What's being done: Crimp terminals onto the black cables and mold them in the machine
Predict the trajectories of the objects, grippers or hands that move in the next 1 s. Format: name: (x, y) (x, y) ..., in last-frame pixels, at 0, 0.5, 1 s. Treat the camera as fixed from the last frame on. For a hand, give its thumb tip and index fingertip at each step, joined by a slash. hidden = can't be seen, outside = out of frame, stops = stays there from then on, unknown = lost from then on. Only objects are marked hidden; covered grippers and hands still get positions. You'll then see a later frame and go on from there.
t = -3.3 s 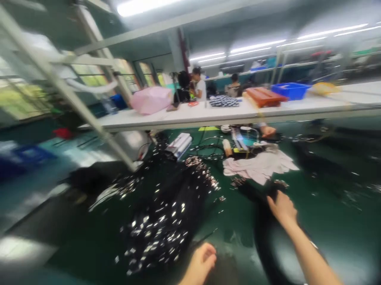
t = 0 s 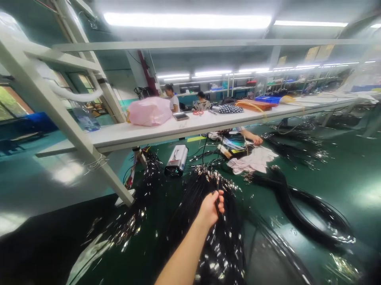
small bunch of black cables: (218, 209) (238, 224) (228, 208)
left hand: (218, 192)/(221, 193) (245, 221)/(246, 226) (231, 206)/(235, 213)

